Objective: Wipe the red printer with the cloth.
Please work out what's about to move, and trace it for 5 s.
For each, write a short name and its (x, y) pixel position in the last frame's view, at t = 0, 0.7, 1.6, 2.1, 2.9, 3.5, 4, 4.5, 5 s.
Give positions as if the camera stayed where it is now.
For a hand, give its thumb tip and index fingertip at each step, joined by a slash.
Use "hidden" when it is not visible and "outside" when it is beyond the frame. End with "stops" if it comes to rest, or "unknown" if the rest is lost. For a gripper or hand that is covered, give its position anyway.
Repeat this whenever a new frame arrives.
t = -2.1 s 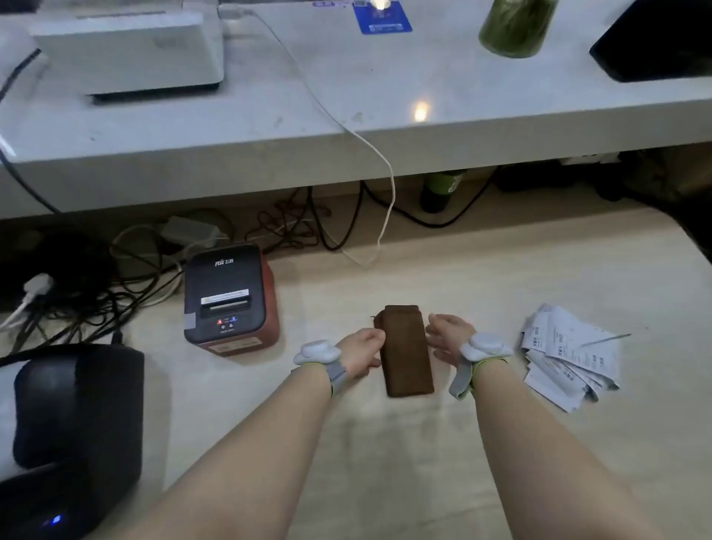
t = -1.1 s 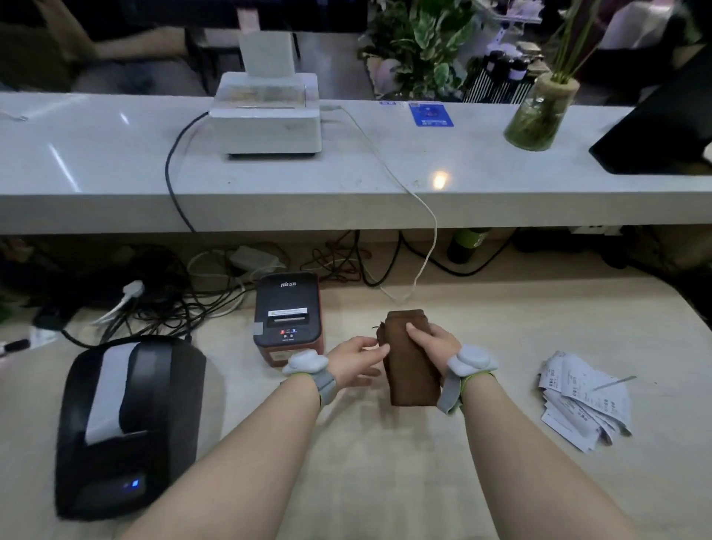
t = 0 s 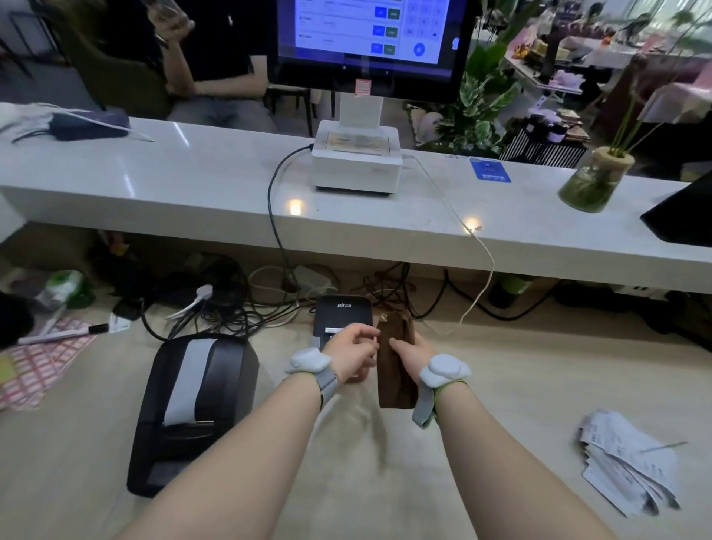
brown cloth: (394, 362) (382, 345) (385, 351) (405, 379) (405, 403) (393, 340) (347, 346) (326, 355) (383, 358)
small red printer with black top: (342, 323) (343, 333) (348, 340) (365, 368) (364, 394) stops
left hand: (372, 349)/(381, 335) (318, 320)/(320, 318) (326, 325)/(329, 317) (343, 354)/(344, 341) (340, 384)/(339, 369) (351, 394)/(329, 355) (341, 385)/(330, 349) (337, 388)/(339, 384) (338, 388)/(335, 367)
right hand: (389, 340)/(388, 336) (380, 325)/(385, 309) (378, 331)/(382, 323) (398, 359)/(402, 349) (399, 383)/(399, 374) (396, 352)/(399, 341) (350, 359)/(356, 332) (339, 368)/(324, 351) (394, 370)/(380, 350)

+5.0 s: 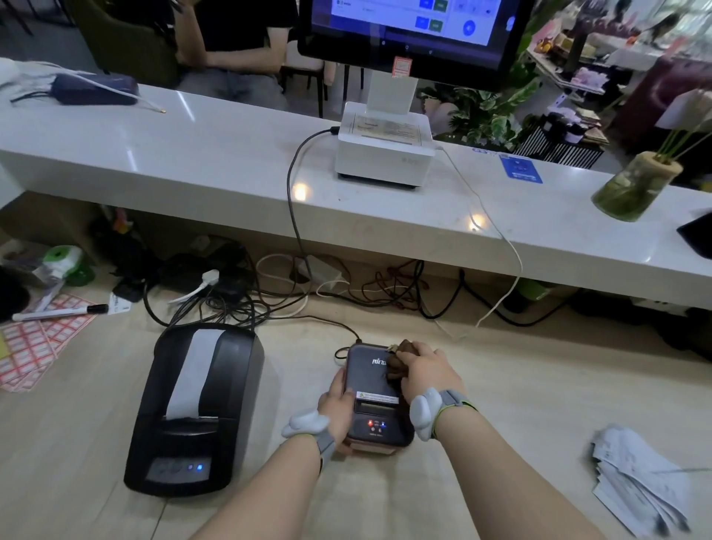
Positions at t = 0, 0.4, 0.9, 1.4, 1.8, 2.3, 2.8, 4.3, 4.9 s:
brown cloth: (399, 362) (371, 361) (377, 372) (390, 376) (347, 386) (397, 397) (368, 402) (387, 457) (335, 422)
left hand: (349, 388)/(346, 366) (376, 417)/(353, 375) (383, 443)/(342, 364) (380, 445)/(341, 373) (379, 434)/(350, 390) (375, 441)/(342, 385) (360, 442)/(347, 393) (349, 485)/(354, 414) (316, 474)/(329, 450)
right hand: (409, 375)/(395, 351) (382, 374)/(375, 353) (388, 389)/(369, 365) (401, 396)/(387, 374) (361, 407)/(340, 378) (412, 412)/(391, 390) (377, 423)/(366, 395) (403, 479)/(380, 451) (350, 440)/(331, 413)

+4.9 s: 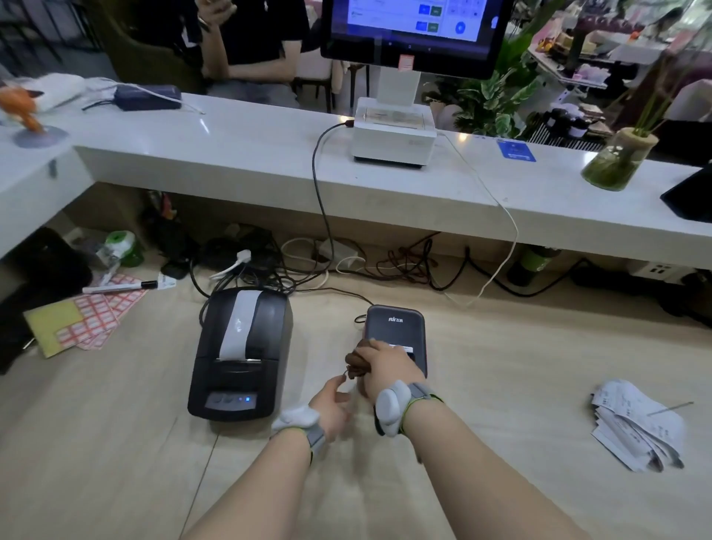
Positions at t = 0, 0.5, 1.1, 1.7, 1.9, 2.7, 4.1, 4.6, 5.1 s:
brown cloth: (357, 362) (357, 373) (410, 386) (413, 364) (412, 349) (396, 306) (349, 377) (377, 395) (427, 392)
left hand: (342, 411)/(352, 392) (332, 408)/(335, 374) (355, 389)/(352, 358) (361, 366)/(366, 344) (356, 361)/(360, 338) (369, 345)/(370, 321) (353, 403)/(347, 392) (349, 405)/(345, 378) (359, 375)/(350, 358)
right hand: (371, 374)/(354, 356) (369, 382)/(358, 358) (426, 397)/(407, 371) (428, 377)/(419, 347) (428, 361)/(419, 330) (408, 321)/(401, 308) (363, 378)/(348, 367) (394, 394)/(363, 384) (448, 399)/(412, 378)

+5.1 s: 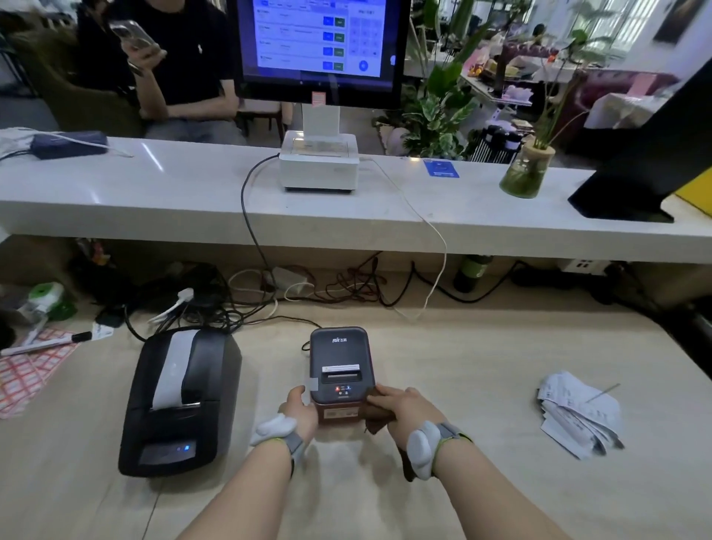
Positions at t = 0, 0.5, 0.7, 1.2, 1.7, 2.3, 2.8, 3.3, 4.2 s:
brown cloth: (376, 412) (387, 399) (380, 393) (377, 389) (376, 376) (375, 358) (375, 356) (366, 328) (346, 319)
left hand: (309, 403)/(301, 386) (317, 371)/(308, 360) (319, 362)/(312, 353) (320, 345)/(312, 338) (316, 348)/(311, 336) (316, 346)/(311, 335) (314, 346)/(312, 335) stops
right hand: (396, 416)/(361, 399) (392, 381)/(377, 358) (378, 370)/(373, 350) (370, 362)/(370, 355) (374, 359)/(365, 359) (372, 336)/(366, 337) (376, 339)/(367, 340) (368, 319)/(360, 325) (341, 312)/(347, 321)

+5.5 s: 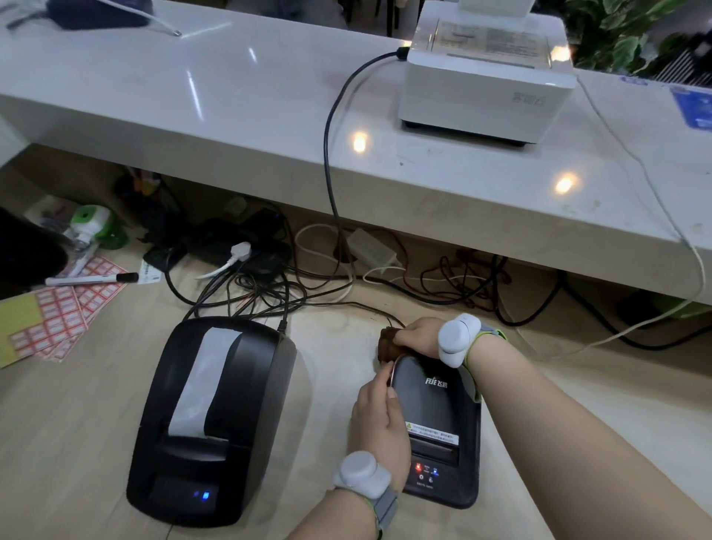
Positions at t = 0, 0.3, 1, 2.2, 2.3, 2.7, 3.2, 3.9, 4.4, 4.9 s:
brown cloth: (389, 343) (387, 343) (365, 341) (380, 385) (380, 389) (374, 402) (372, 414) (367, 430) (366, 477) (364, 478)
left hand: (389, 388)/(393, 358) (387, 387)/(392, 357) (397, 353)/(378, 322) (388, 418)/(379, 374) (387, 426)/(376, 377) (378, 434)/(370, 389) (377, 454)/(371, 406) (370, 476)/(373, 428) (397, 521)/(374, 489) (400, 524)/(376, 503)
right hand: (397, 334)/(407, 352) (391, 332)/(402, 345) (375, 331)/(374, 333) (457, 371)/(441, 360) (457, 371)/(440, 361) (456, 370)/(440, 361) (457, 370)/(441, 361) (459, 382)/(477, 350) (466, 454)/(471, 418) (468, 504)/(457, 494)

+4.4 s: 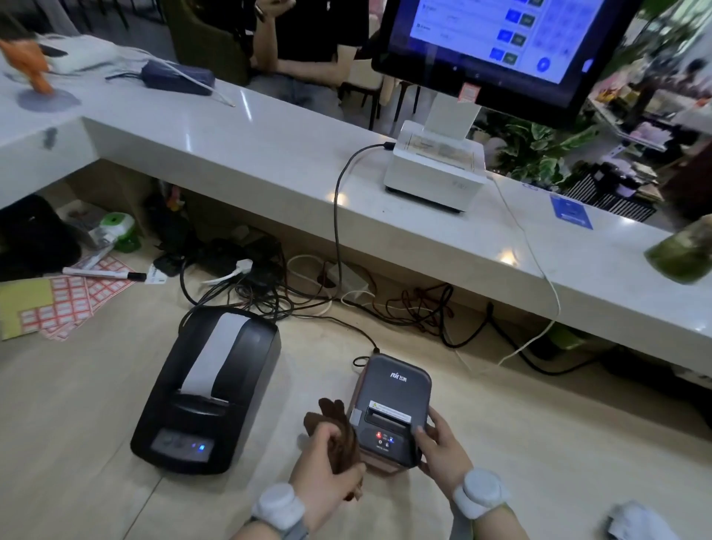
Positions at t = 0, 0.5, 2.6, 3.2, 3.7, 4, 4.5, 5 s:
brown cloth: (337, 436) (332, 446) (362, 471) (378, 468) (378, 480) (386, 480) (390, 488) (424, 493)
left hand: (358, 471)/(343, 444) (359, 484)/(341, 466) (374, 375)/(368, 347) (377, 377)/(370, 347) (374, 376)/(370, 347) (375, 377)/(372, 347) (374, 376)/(372, 348) (380, 379)/(374, 349)
right hand: (413, 428)/(418, 405) (412, 469)/(404, 465) (361, 477)/(366, 472) (382, 485)/(383, 467) (402, 469)/(395, 464) (406, 463)/(402, 468) (413, 464)/(405, 460) (442, 459)/(431, 462)

